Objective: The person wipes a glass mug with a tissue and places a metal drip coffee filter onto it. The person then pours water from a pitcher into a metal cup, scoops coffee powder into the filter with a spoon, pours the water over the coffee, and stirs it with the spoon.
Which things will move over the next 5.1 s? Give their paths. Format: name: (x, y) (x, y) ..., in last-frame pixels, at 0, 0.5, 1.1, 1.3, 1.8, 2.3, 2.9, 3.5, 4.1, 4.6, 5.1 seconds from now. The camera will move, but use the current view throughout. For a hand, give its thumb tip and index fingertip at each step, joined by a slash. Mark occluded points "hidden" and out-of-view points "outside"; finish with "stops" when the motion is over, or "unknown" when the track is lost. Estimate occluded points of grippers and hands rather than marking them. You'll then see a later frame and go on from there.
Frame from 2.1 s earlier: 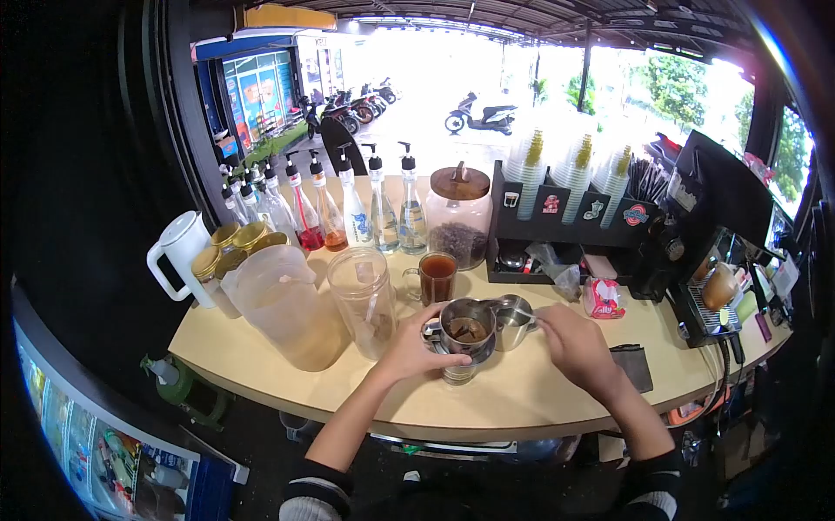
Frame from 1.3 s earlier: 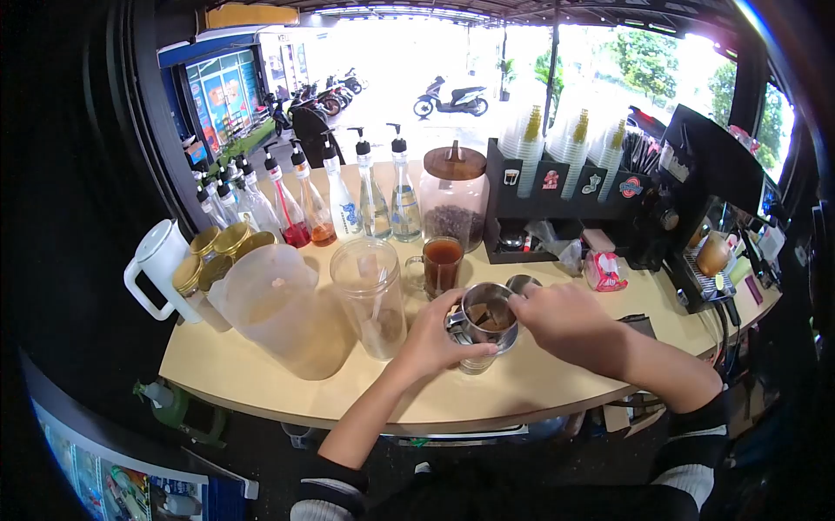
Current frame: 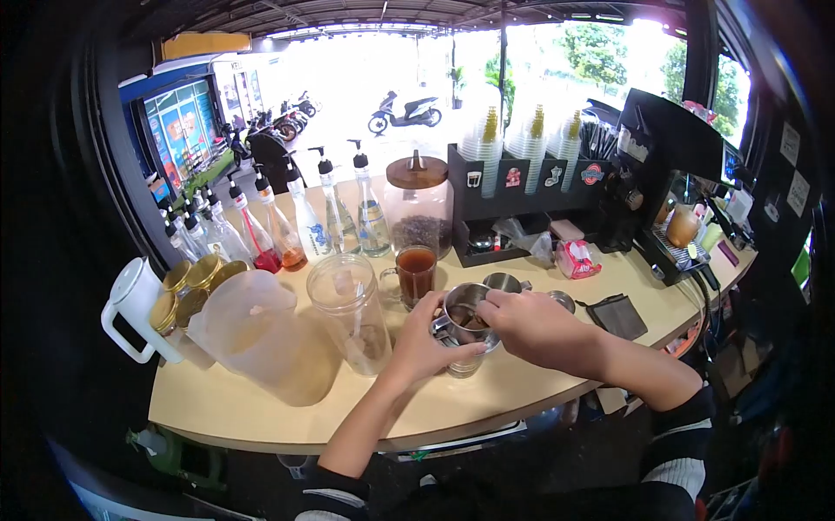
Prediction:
metal spoon: (474, 314) (486, 311) (491, 300) (493, 299) (493, 300) (484, 302) (503, 306) (495, 302) (499, 303) (495, 307) (500, 316)
left hand: (483, 348)/(458, 299) (484, 349)/(459, 298) (481, 352)/(451, 298) (485, 350)/(458, 295) (494, 340)/(463, 295) (482, 338)/(454, 278) (482, 342)/(468, 280) (480, 342)/(470, 277) stops
right hand: (507, 326)/(493, 312) (514, 312)/(505, 302) (516, 298)/(501, 291) (520, 295)/(507, 290) (514, 294)/(502, 290) (515, 299)/(498, 292) (527, 304)/(523, 299) (522, 308)/(512, 300) (522, 306)/(516, 298) (523, 311)/(511, 301) (525, 325)/(518, 314)

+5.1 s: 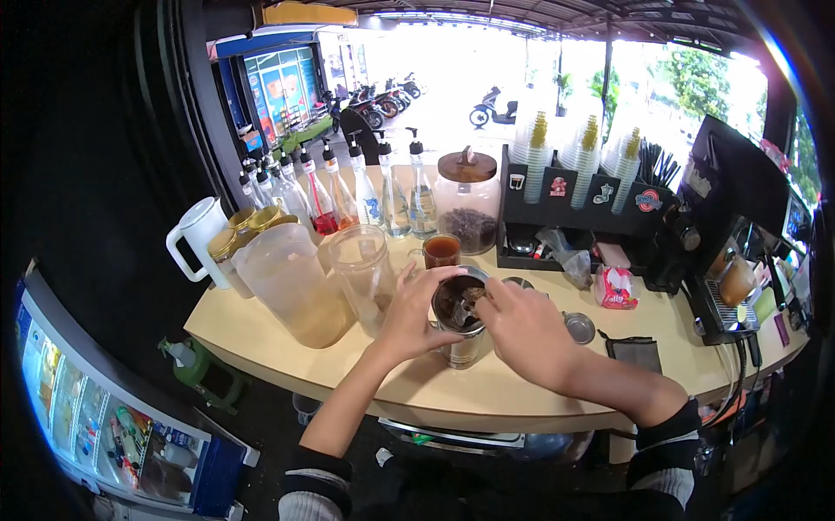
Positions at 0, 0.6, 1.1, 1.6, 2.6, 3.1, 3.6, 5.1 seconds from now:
right hand: (494, 325)/(491, 312) (506, 307)/(491, 292) (505, 307)/(498, 298) (495, 309)/(491, 298) (494, 331)/(482, 313) (483, 321)/(480, 308) (493, 314)/(489, 307) (497, 319)/(492, 306)

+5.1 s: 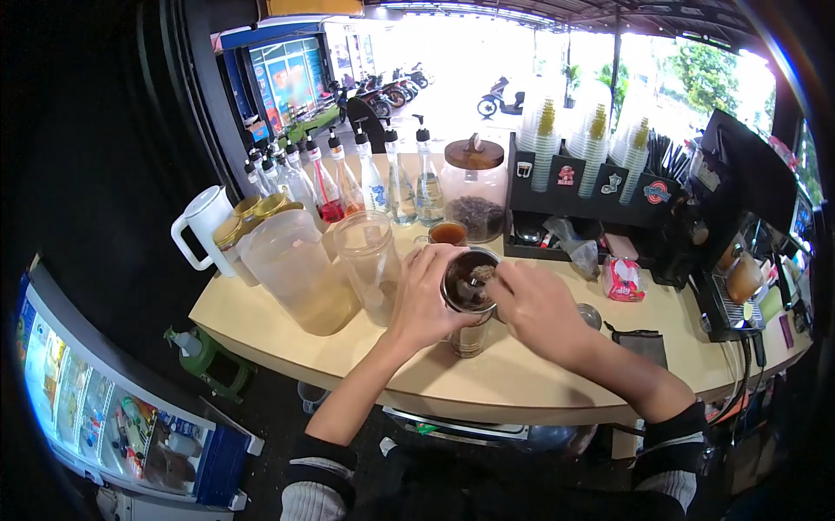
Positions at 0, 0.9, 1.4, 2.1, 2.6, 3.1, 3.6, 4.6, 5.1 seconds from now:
metal drip coffee filter: (470, 281) (471, 285) (470, 288) (454, 278) (464, 283) (467, 290) (471, 284) (469, 291) (472, 299)
metal spoon: (481, 280) (483, 294) (493, 306) (456, 283) (473, 288) (483, 283) (492, 285) (495, 287) (490, 270)
left hand: (476, 314)/(466, 252) (481, 316)/(463, 256) (474, 319)/(461, 258) (453, 311)/(439, 245) (461, 316)/(452, 251) (469, 317)/(464, 252) (480, 318)/(466, 254) (482, 316)/(458, 258) (479, 305)/(461, 249)
right hand: (502, 306)/(498, 293) (511, 318)/(496, 300) (517, 319)/(507, 303) (476, 308)/(466, 289) (500, 312)/(485, 298) (509, 291)/(500, 283) (514, 295)/(504, 284) (512, 292)/(511, 278) (494, 261)/(500, 257)

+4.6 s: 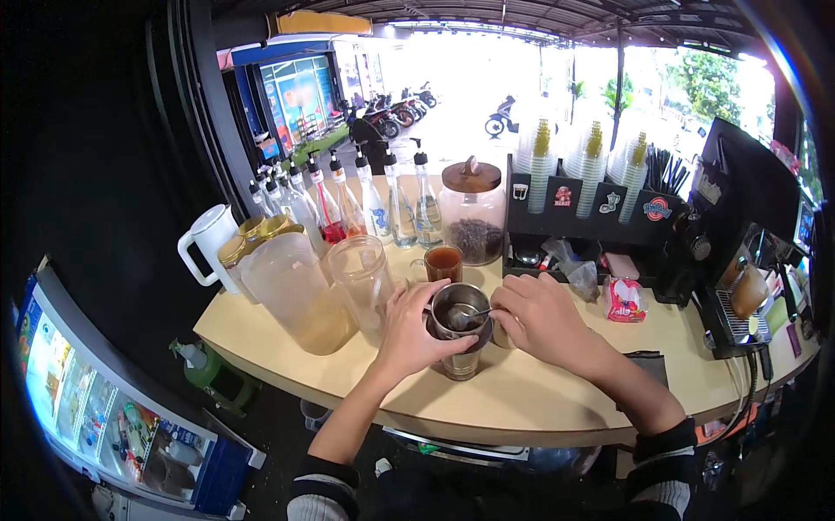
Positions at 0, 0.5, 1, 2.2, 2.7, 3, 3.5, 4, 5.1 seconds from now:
metal spoon: (481, 313) (476, 296) (427, 286) (407, 306) (411, 307) (411, 307) (410, 305) (415, 307) (392, 305)
small steel pouring cup with handle: (501, 336) (501, 336) (501, 336) (507, 263) (492, 263) (490, 264) (493, 266) (491, 273) (475, 266)
left hand: (470, 340)/(447, 283) (466, 329)/(449, 274) (440, 293)/(437, 291) (402, 308)/(408, 303) (408, 311)/(413, 305) (408, 311)/(414, 306) (407, 308)/(411, 302) (413, 312)/(416, 306) (388, 307)/(392, 302)
right hand: (498, 317)/(497, 304) (479, 286)/(486, 282) (541, 305)/(546, 300) (542, 243)/(555, 245) (522, 246)/(536, 239) (520, 246)/(537, 240) (521, 251)/(538, 244) (521, 255)/(539, 248) (506, 248)/(523, 242)

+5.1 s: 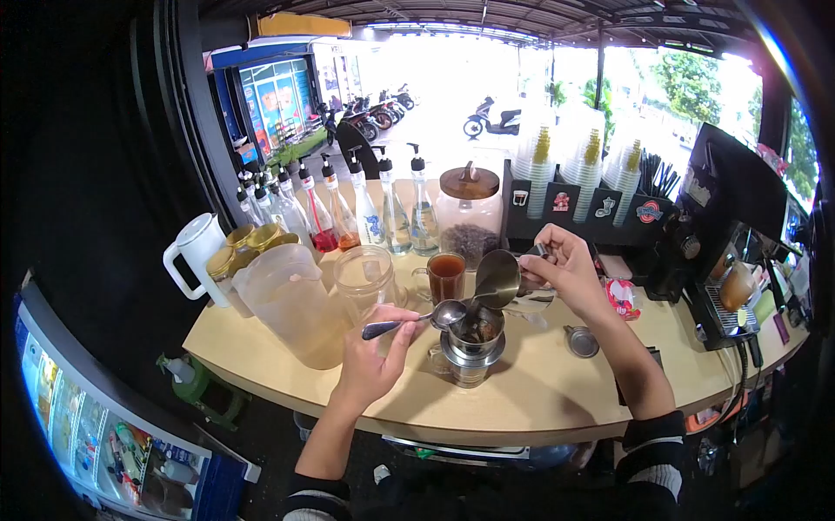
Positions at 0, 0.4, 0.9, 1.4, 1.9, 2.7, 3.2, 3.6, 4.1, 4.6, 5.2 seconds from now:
metal spoon: (414, 320) (417, 321) (417, 324) (408, 328) (430, 327) (476, 326) (508, 341) (508, 334) (500, 329) (494, 327) (493, 336)
small steel pouring cup with handle: (501, 279) (517, 281) (511, 283) (502, 278) (537, 291) (508, 333) (508, 313) stops
left hand: (410, 323)/(412, 318) (414, 322)/(416, 317) (415, 324)/(419, 315) (407, 330)/(409, 322) (432, 330)/(434, 321) (473, 328)/(480, 318) (501, 338)/(502, 330) (488, 350)/(469, 295) (489, 356)/(461, 306) (485, 355)/(451, 309) (484, 359)/(451, 316)
right hand: (522, 258)/(539, 252) (534, 263)/(551, 258) (532, 265)/(548, 260) (522, 261)/(540, 258) (567, 277)/(577, 276) (533, 321)/(536, 326) (535, 339)/(546, 308) (509, 338)/(506, 324) (506, 332)/(499, 329) (499, 332)/(490, 324) (503, 339)/(494, 330)

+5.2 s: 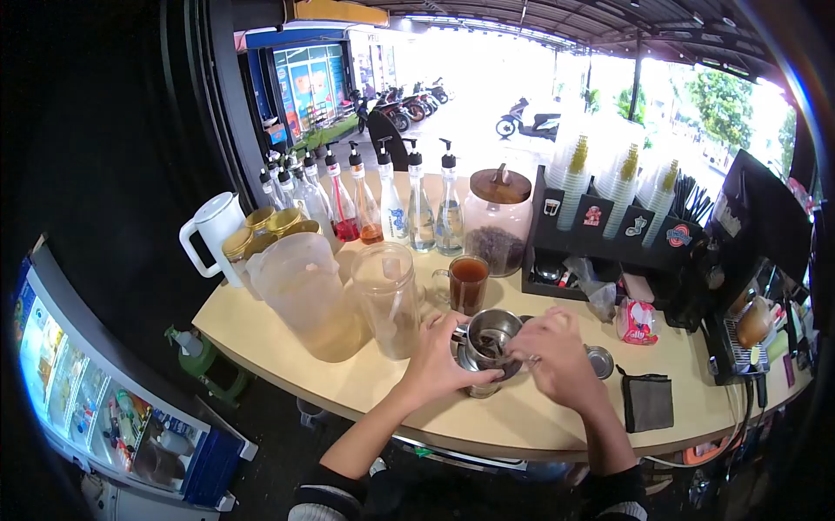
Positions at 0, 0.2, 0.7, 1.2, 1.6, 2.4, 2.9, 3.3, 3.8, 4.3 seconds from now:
metal drip coffee filter: (491, 343) (490, 342) (491, 340) (491, 330) (486, 320) (487, 318) (488, 322) (490, 322) (492, 323) (497, 334)
metal spoon: (510, 353) (508, 354) (509, 356) (515, 353) (511, 346) (516, 358) (521, 361) (529, 352) (531, 352) (538, 355)
left hand: (497, 374)/(469, 326) (499, 376)/(471, 326) (502, 375)/(480, 320) (505, 363)/(484, 302) (499, 359)/(476, 290) (494, 362)/(487, 298) (489, 361)/(495, 295) (483, 360)/(499, 297) (492, 364)/(494, 302) (495, 372)/(499, 314)
right hand: (521, 358)/(512, 347) (519, 362)/(506, 349) (521, 364)/(509, 355) (537, 362)/(515, 345) (531, 359)/(508, 348) (519, 376)/(519, 360) (537, 371)/(524, 365) (542, 359)/(530, 353) (543, 357)/(533, 353) (549, 352)/(539, 355)

